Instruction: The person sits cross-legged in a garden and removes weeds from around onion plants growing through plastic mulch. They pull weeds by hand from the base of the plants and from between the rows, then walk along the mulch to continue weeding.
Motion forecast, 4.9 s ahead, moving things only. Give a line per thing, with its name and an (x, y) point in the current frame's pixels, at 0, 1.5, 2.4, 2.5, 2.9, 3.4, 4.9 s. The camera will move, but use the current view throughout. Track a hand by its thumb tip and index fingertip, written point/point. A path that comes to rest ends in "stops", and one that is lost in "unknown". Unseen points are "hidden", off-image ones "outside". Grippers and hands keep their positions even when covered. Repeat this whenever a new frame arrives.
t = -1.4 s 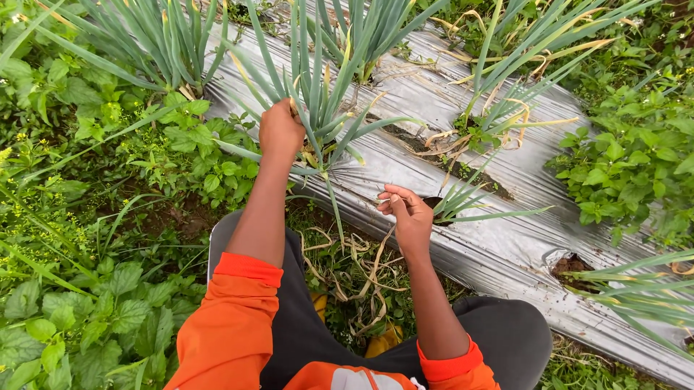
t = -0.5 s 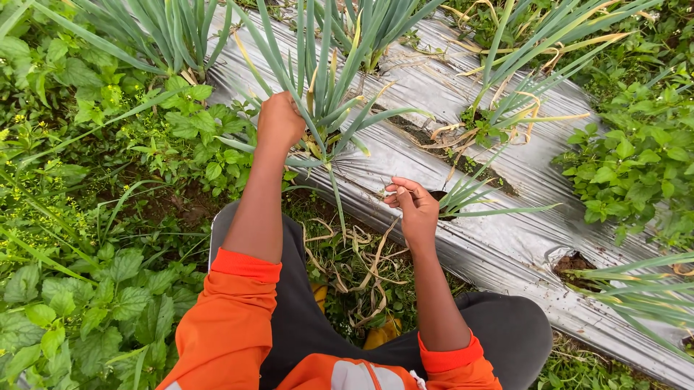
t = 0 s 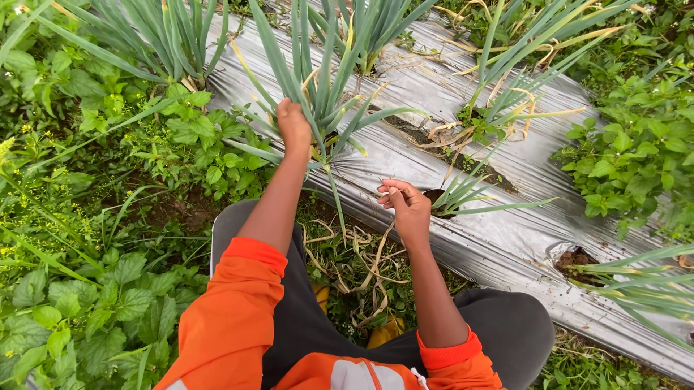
left hand: (299, 108)/(290, 100) (296, 128)/(295, 129) (302, 135)/(300, 142) (305, 141)/(302, 147) (308, 149)/(303, 147) (334, 190)/(328, 189) (326, 51)/(319, 27)
right hand: (393, 189)/(385, 181) (400, 187)/(393, 178) (400, 188)/(392, 179) (399, 188)/(391, 180) (399, 188)/(392, 180) (397, 189)/(390, 180) (431, 186)/(422, 179)

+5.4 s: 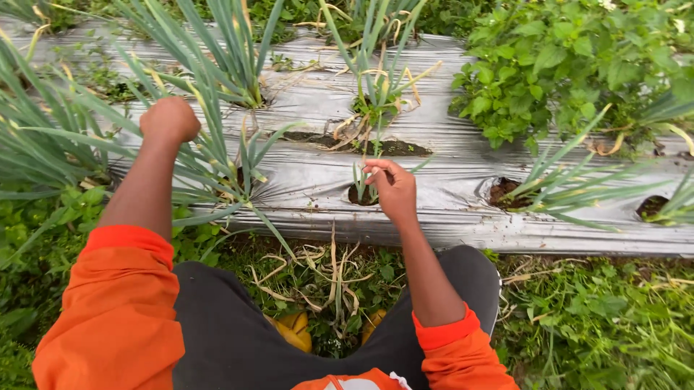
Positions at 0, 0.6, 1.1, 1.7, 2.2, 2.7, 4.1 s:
left hand: (186, 117)/(180, 121) (329, 230)/(338, 227) (367, 272)/(371, 266) (360, 230)/(360, 223) (359, 224)/(358, 206) (358, 216)/(361, 206) (358, 225)/(362, 219)
right hand: (376, 170)/(366, 164) (438, 167)/(432, 160) (460, 179)/(456, 175) (393, 208)/(388, 216) (358, 230)/(356, 227) (366, 219)/(357, 215) (358, 226)/(359, 192)

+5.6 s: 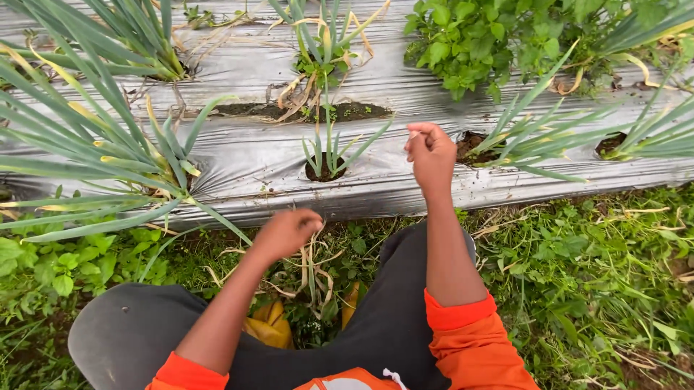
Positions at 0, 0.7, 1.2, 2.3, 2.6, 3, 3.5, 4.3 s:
small green weed sprig: hidden hidden hidden hidden hidden (323, 88) (307, 87) hidden
left hand: (318, 230)/(323, 225) (274, 127)/(263, 115) (274, 109)/(261, 101) (318, 79)/(312, 66) (324, 81)/(317, 74) (313, 87)/(312, 81) (309, 83)/(303, 83) (309, 75)/(291, 66)
right hand: (414, 135)/(409, 127) (365, 83)/(367, 69) (316, 69)/(327, 78) (343, 91)/(339, 90) (337, 95)/(332, 90) (331, 92)/(324, 92) (335, 91)/(329, 83) (324, 89)/(321, 74)

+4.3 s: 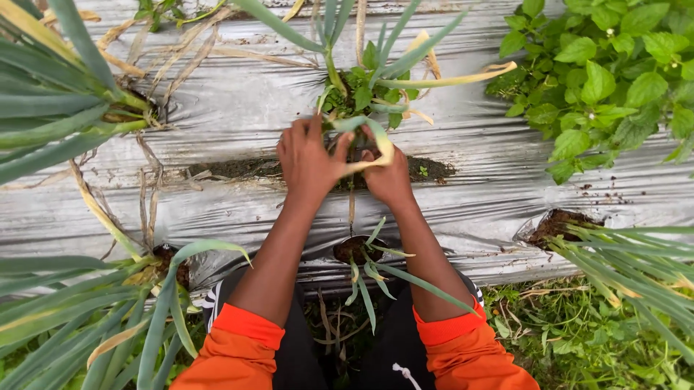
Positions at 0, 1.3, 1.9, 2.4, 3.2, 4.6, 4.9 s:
left hand: (347, 138)/(320, 116) (282, 130)/(275, 114) (292, 136)/(271, 108) (295, 135)/(270, 111) stops
right hand: (368, 153)/(364, 125) (397, 130)/(403, 106) (388, 125)/(396, 109) (399, 120)/(393, 115) (413, 114)/(410, 103) (397, 134)/(393, 109) (397, 114)/(396, 112)

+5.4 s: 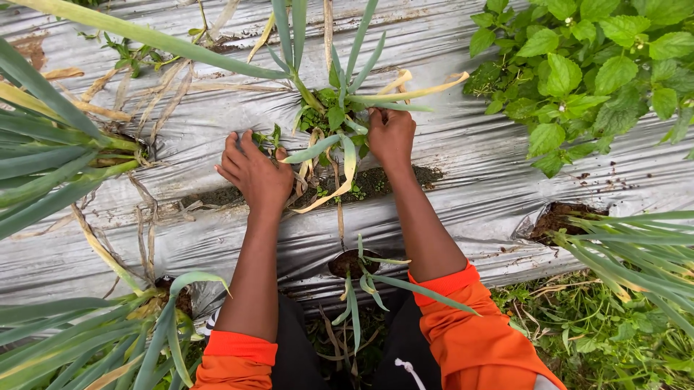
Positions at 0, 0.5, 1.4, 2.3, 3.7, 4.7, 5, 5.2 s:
small green weed sprig: (268, 140) (267, 140) (267, 142) (272, 144) (307, 215) (310, 224) stops
left hand: (281, 155)/(249, 135) (280, 156)/(248, 135) (281, 157)/(248, 135) (286, 153)/(251, 137) (312, 232)/(276, 201) (322, 248)/(277, 205) stops
right hand: (377, 110)/(371, 122) (381, 117)/(375, 117) (380, 120)/(377, 120) (377, 127)/(364, 132) (356, 131)/(357, 113) (356, 111)/(358, 110) (351, 115)/(348, 111) (354, 112)/(349, 111)

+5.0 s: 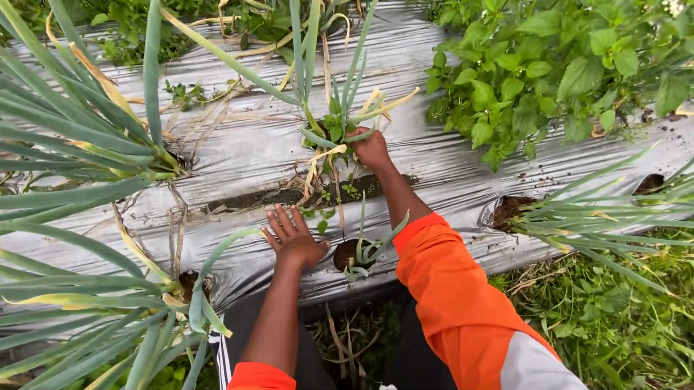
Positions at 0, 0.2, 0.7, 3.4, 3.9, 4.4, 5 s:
right hand: (347, 141)/(345, 139) (349, 139)/(346, 138) (364, 133)/(354, 134) unknown

